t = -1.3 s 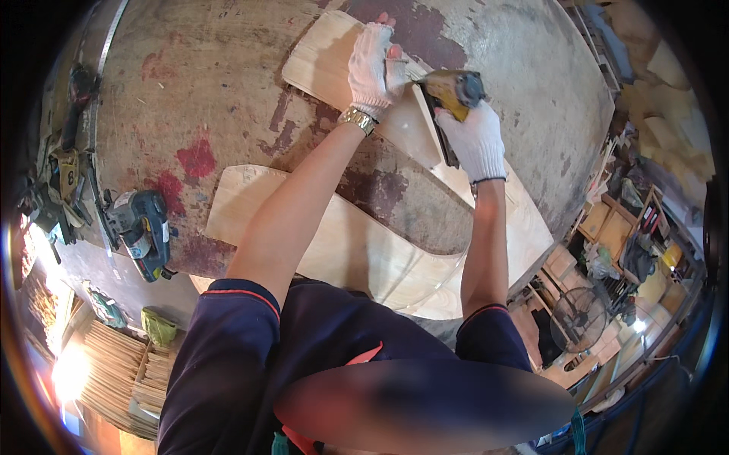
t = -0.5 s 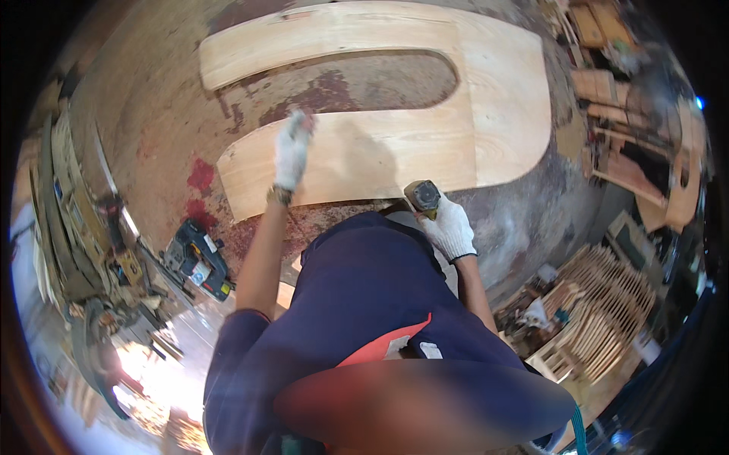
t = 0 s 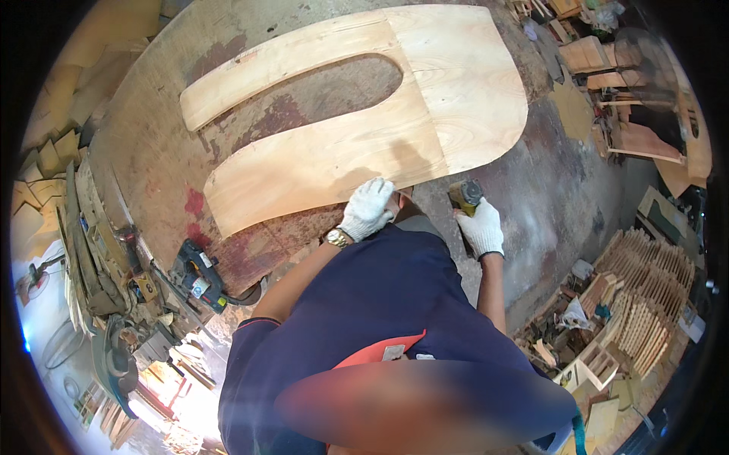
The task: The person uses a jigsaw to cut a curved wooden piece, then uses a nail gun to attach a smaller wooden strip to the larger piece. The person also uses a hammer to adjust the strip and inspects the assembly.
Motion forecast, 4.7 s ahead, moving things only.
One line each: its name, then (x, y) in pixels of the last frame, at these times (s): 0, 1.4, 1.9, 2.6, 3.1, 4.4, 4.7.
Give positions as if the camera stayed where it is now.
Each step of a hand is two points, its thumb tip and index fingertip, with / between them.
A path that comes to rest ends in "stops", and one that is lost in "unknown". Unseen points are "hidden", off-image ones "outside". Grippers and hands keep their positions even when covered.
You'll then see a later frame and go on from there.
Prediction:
yellow pneumatic nail gun: (465, 198) (435, 85) (420, 96) stops
right hand: (457, 211)/(471, 194) (425, 90)/(416, 74) outside unknown

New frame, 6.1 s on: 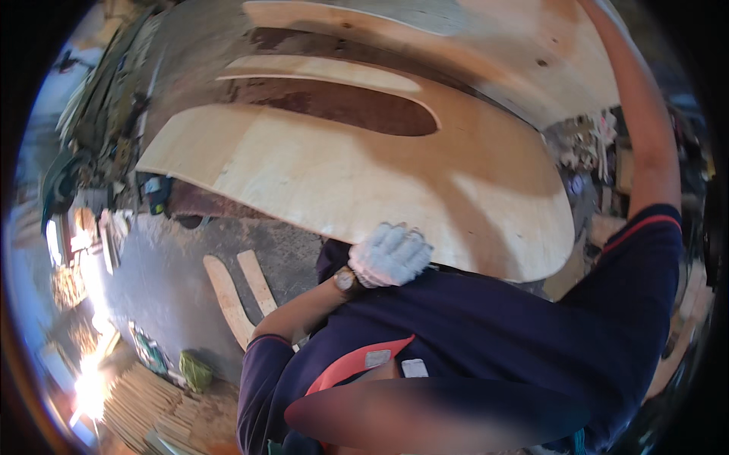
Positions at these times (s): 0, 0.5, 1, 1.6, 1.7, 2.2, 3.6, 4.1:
large U-shaped plywood panel: hidden hidden (497, 38) (497, 25) (496, 25) (500, 25) (457, 35) (445, 20)
large U-shaped plywood panel: (461, 159) (453, 151) (443, 136) (444, 137) (445, 137) (440, 136) (435, 144) (443, 137)
left hand: (415, 244)/(422, 245) (383, 225)/(388, 219) (375, 211)/(380, 202) (373, 215)/(379, 200) (369, 214)/(375, 198) (346, 188)/(336, 173) (307, 180)/(330, 169) (280, 175)/(299, 169)

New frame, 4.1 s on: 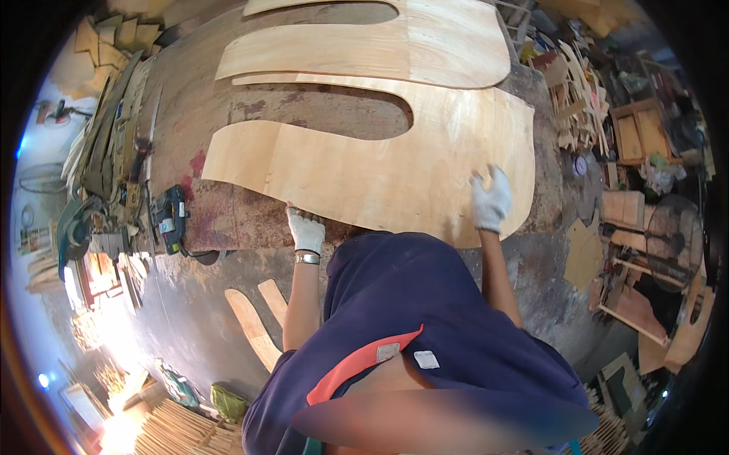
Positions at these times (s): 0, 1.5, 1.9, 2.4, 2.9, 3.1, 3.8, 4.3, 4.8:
yellow pneumatic nail gun: hidden hidden (517, 277) (526, 280) (404, 238) (370, 189) (348, 195) stops
large U-shaped plywood panel: (439, 142) (458, 173) (456, 173) (460, 157) stops
left hand: (289, 202)/(306, 195) (317, 231)/(321, 231) (349, 264)/(332, 250) (336, 247)/(354, 243) (261, 328)/(270, 316) (252, 338)/(258, 323) (200, 277)/(208, 268) (137, 233)/(139, 239) (146, 228)/(145, 234)
right hand: (477, 174)/(491, 166) (454, 262)/(463, 253) (508, 274)/(507, 277) (524, 269)/(522, 272) (403, 234)/(409, 221) (373, 199)/(380, 177) (310, 232)/(295, 208) (260, 216)/(259, 195) (157, 201)/(158, 183)

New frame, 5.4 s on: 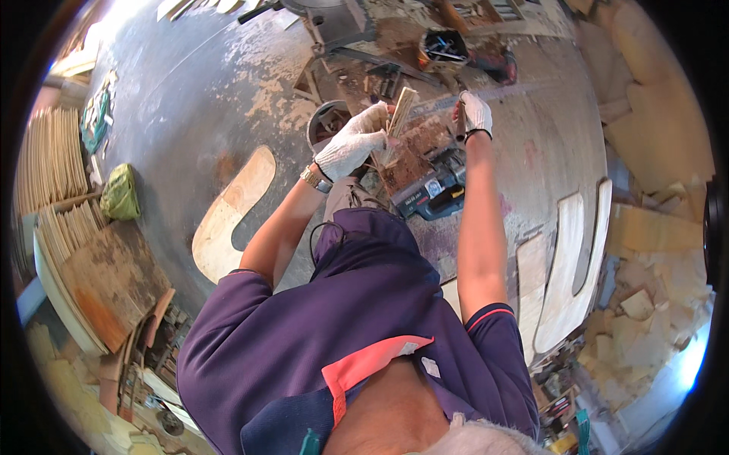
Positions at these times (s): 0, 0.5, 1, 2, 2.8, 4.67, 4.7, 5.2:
claw hammer: (461, 123) (496, 290) (452, 347) (459, 334) (457, 323) (451, 305) stops
small stack of plywood pieces: (402, 111) (498, 260) (482, 324) (472, 297) (480, 290) (474, 295) stops
left hand: (394, 141)/(400, 112) (473, 245)/(490, 226) (462, 298)/(477, 296) (450, 283)/(452, 271) (455, 273)/(465, 266) (455, 276)/(466, 271) stops
right hand: (460, 94)/(459, 97) (491, 282)/(493, 275) (461, 344)/(460, 337) (470, 327)/(475, 323) (465, 317)/(467, 311) (461, 299)/(458, 294) stops

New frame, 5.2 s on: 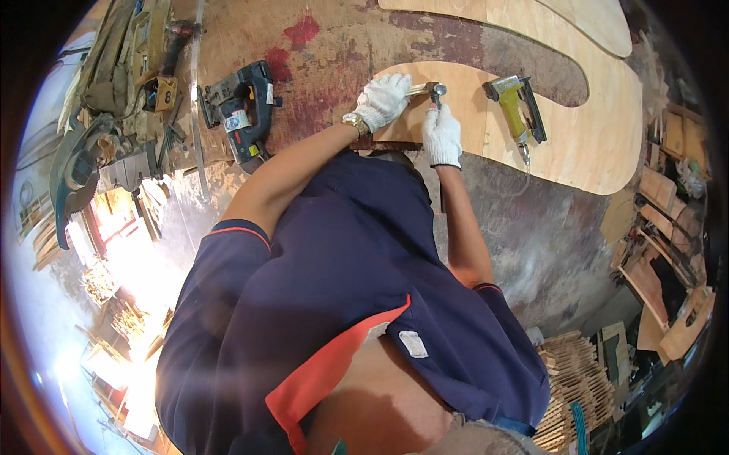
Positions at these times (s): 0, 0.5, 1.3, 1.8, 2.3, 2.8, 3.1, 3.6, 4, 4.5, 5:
claw hammer: (439, 123) (434, 124) (424, 126) (417, 121) (412, 129) (400, 128) (390, 123) (415, 137) (391, 136) (436, 126) (388, 97)
small stack of plywood pieces: (417, 90) (414, 90) (404, 99) (392, 98) (390, 95) (392, 92) (393, 90) (395, 99) (395, 101) (380, 62) (338, 57)
left hand: (406, 100)/(407, 80) (399, 101)/(397, 83) (392, 106)/(390, 87) (389, 108)/(375, 91) (384, 105)/(371, 98) (386, 104)/(371, 98) (386, 104)/(371, 97) (391, 111)/(378, 95) (388, 113)/(377, 100) (371, 84)/(357, 71) (327, 94)/(322, 75)
right hand: (432, 108)/(434, 114) (425, 113)/(430, 116) (419, 114)/(426, 121) (412, 109)/(421, 118) (406, 100)/(411, 116) (401, 100)/(402, 111) (398, 98)/(396, 104) (405, 105)/(414, 121) (396, 111)/(398, 118) (439, 93)/(439, 101) (334, 63)/(334, 74)

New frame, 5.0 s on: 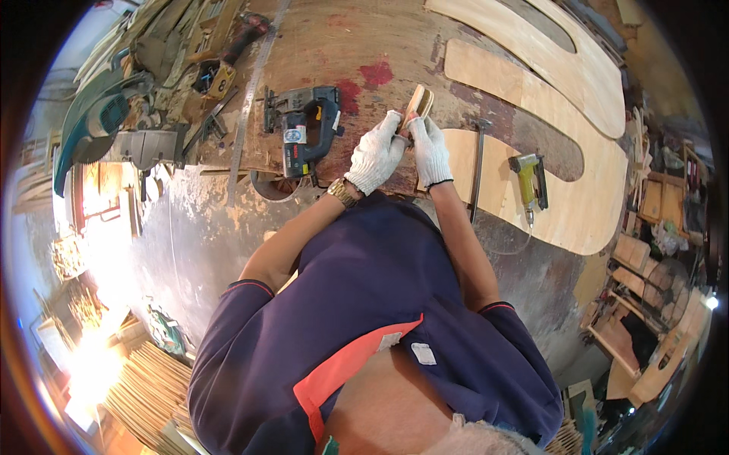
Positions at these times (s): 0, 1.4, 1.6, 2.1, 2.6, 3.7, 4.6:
small stack of plywood pieces: (417, 109) (396, 135) (396, 131) (407, 120) (423, 128) (412, 125) (436, 144)
left hand: (400, 138)/(398, 120) (396, 127)/(388, 118) (396, 125)/(387, 113) (403, 116)/(403, 104) (419, 129)/(417, 114) (413, 137)/(407, 109) (424, 152)/(419, 141)
right hand: (415, 114)/(405, 122) (384, 162)/(400, 143) (383, 157)/(394, 130) (395, 148)/(399, 119) (416, 147)/(418, 127) (418, 165)/(426, 141) (467, 173)/(483, 166)

